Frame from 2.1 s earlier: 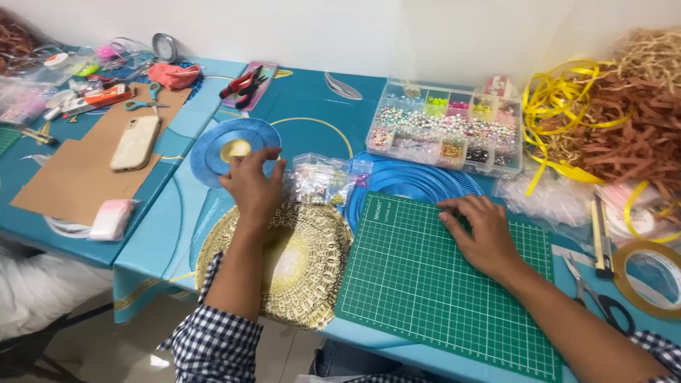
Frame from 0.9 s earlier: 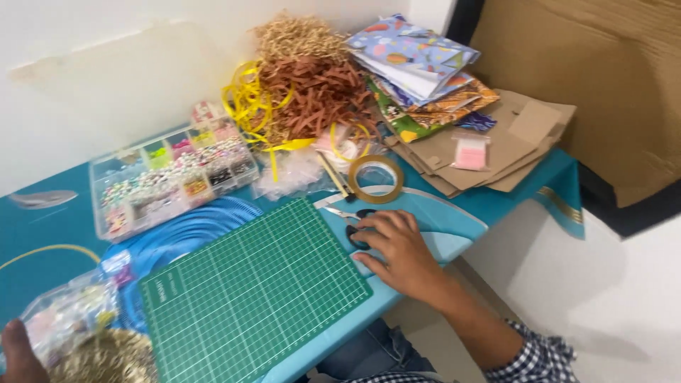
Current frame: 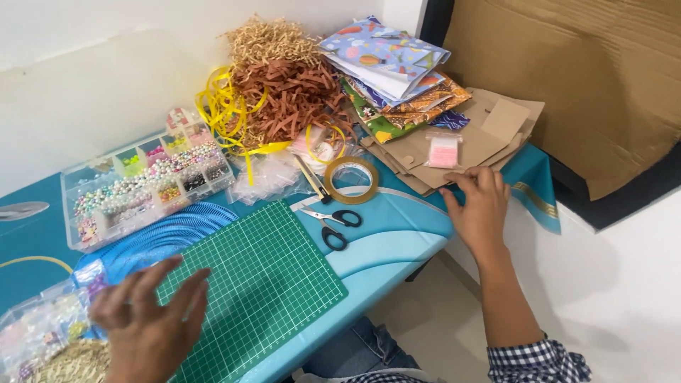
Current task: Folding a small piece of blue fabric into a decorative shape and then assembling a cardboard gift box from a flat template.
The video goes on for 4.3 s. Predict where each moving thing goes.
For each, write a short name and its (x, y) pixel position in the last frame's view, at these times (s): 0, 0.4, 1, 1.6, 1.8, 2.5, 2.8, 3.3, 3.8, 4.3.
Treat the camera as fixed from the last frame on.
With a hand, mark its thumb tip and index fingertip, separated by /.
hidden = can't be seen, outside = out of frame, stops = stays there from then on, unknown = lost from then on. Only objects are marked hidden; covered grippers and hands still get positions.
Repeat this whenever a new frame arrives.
small blue patterned fabric with white backing: (451, 120) (451, 120) (451, 120) (451, 120) (451, 120) (451, 120) (451, 120) (452, 119) (466, 113) (318, 167)
stack of flat cardboard templates: (473, 144) (464, 139) (472, 127) (466, 138) (465, 138) (454, 146) (457, 143) (373, 157) stops
left hand: (208, 277)/(205, 269) (316, 247)/(328, 236) (428, 169)/(434, 159) (422, 162)/(433, 151) (423, 167)/(434, 150) (428, 180)/(431, 172) (431, 185)/(426, 186) (432, 184)/(428, 183) (433, 183)/(431, 179) (310, 179)/(290, 163)
right hand: (444, 188)/(449, 175) (446, 138)/(448, 139) (445, 145)/(448, 144) (455, 178)/(454, 164) (448, 177)/(447, 169) (447, 123)/(449, 117) (464, 112)/(461, 110) (465, 116)/(458, 112) (489, 111)/(488, 115) (342, 162)/(334, 158)

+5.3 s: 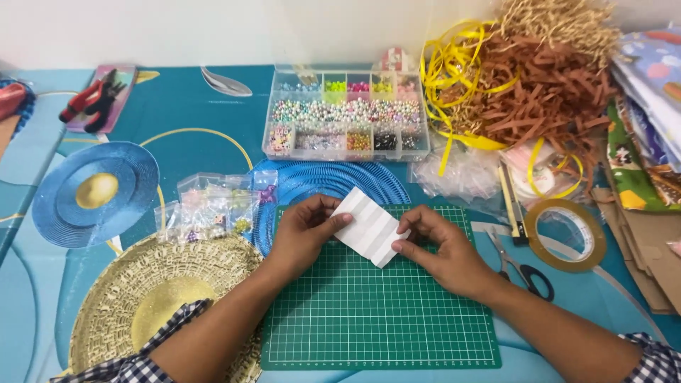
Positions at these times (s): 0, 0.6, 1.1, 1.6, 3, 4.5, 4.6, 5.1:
small blue patterned fabric with white backing: (369, 227) (358, 233) (374, 221) (365, 247) (362, 231) (364, 218) stops
left hand: (352, 218)/(345, 213) (346, 220)/(342, 218) (369, 246)/(366, 214) (353, 225)/(362, 226) (381, 267)/(367, 245) (356, 245)/(355, 239) (356, 245)/(355, 240) (364, 246)/(366, 244)
right hand: (398, 248)/(399, 233) (399, 252)/(384, 237) (403, 244)/(398, 231) (419, 238)/(407, 226) (399, 249)/(391, 250) (389, 250)/(383, 236) (388, 248)/(382, 235) (385, 251)/(384, 246)

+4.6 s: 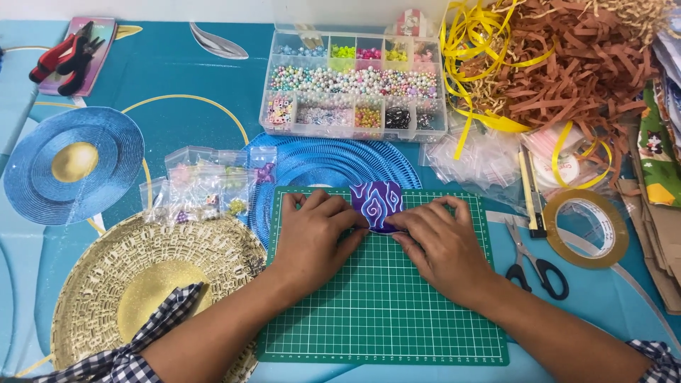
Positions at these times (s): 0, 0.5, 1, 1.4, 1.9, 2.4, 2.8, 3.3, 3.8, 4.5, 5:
small blue patterned fabric with white backing: (377, 206) (374, 210) (385, 208) (383, 215) (405, 217) (390, 217) (376, 227) (375, 225) (376, 228) stops
left hand: (362, 230)/(361, 226) (372, 233)/(373, 231) (372, 226)/(375, 198) (377, 232)/(365, 200) (395, 260)/(393, 230) (381, 239)/(383, 232) (364, 242)/(366, 249) (363, 244)/(366, 242) (357, 244)/(369, 241) (368, 248)/(365, 240) (363, 244)/(367, 237)
right hand: (396, 235)/(390, 221) (394, 239)/(393, 233) (404, 235)/(399, 230) (407, 234)/(401, 227) (401, 256)/(395, 219) (404, 244)/(409, 229) (401, 245)/(397, 246) (398, 244)/(396, 241) (395, 244)/(390, 241) (390, 249)/(389, 244) (390, 240)/(392, 235)

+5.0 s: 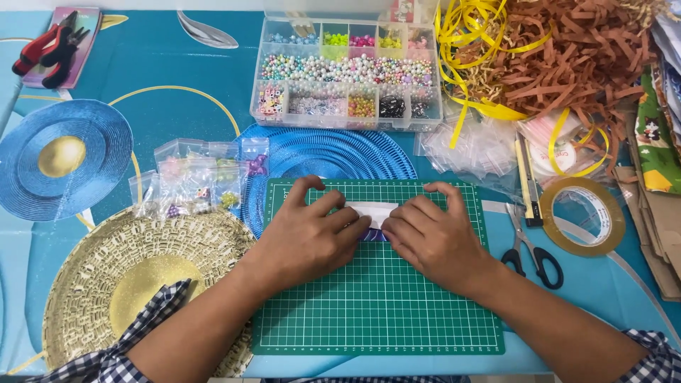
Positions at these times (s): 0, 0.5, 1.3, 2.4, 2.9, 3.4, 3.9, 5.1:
small blue patterned fabric with white backing: (372, 220) (373, 222) (377, 229) (377, 223) (379, 221) (381, 227) (380, 228) (374, 240)
left hand: (357, 235)/(361, 228) (357, 242)/(355, 243) (365, 228)/(361, 228) (364, 238)/(364, 234) (358, 229)/(360, 230) (368, 226)/(365, 218) (369, 223)/(366, 225) (362, 250)/(360, 242)
right hand: (384, 231)/(387, 225) (385, 240)/(389, 237) (389, 234)/(386, 227) (392, 236)/(391, 234) (382, 237)/(387, 227) (392, 228)/(387, 218) (392, 230)/(386, 223) (386, 241)/(390, 241)

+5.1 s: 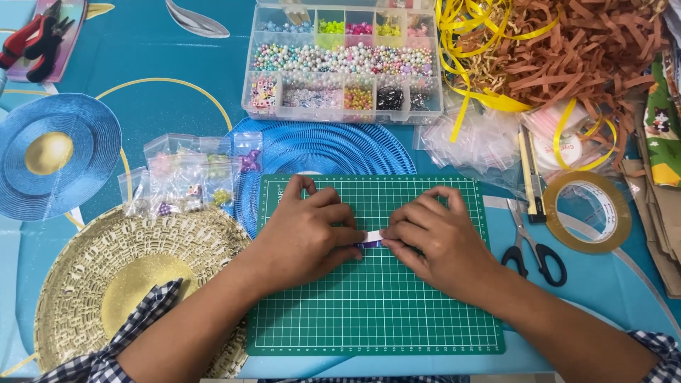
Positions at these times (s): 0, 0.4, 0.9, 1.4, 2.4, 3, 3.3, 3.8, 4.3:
small blue patterned fabric with white backing: (371, 239) (370, 240) (379, 237) (376, 237) (394, 223) (383, 229) (393, 230) (393, 235) (390, 237)
left hand: (359, 249)/(356, 242) (361, 245)/(357, 237) (356, 227)/(352, 226) (368, 236)/(367, 230) (382, 235)/(385, 233) (376, 243)/(379, 249) (385, 246)/(373, 235) (378, 240)/(371, 237) (378, 233)/(372, 230)
right hand: (383, 240)/(388, 240) (382, 238)/(382, 232) (376, 240)/(378, 231) (377, 237)/(378, 232) (396, 223)/(397, 196) (390, 237)/(382, 240) (396, 238)/(388, 230) (387, 245)/(388, 225) (388, 245)/(390, 234)

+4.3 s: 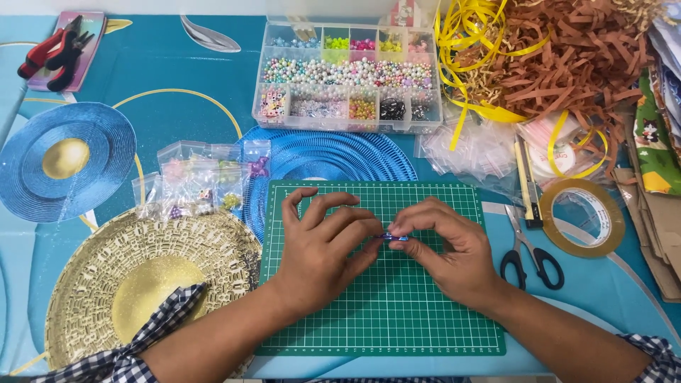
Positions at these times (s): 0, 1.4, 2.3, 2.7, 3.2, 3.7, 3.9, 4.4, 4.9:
small blue patterned fabric with white backing: (394, 237) (386, 241) (384, 240) (387, 225) (387, 223) (388, 230) (389, 231) stops
left hand: (382, 234)/(376, 230) (363, 230)/(365, 244) (383, 243)/(383, 237) (375, 231)/(378, 221) (375, 232)/(374, 221) (377, 236)/(376, 227) stops
right hand: (391, 245)/(394, 234) (381, 261)/(384, 234) (406, 231)/(390, 235) (402, 232)/(400, 201) (408, 222)/(402, 215) (407, 220)/(397, 220) (403, 223)/(397, 221) (402, 227)/(399, 224) (402, 228)/(397, 229)

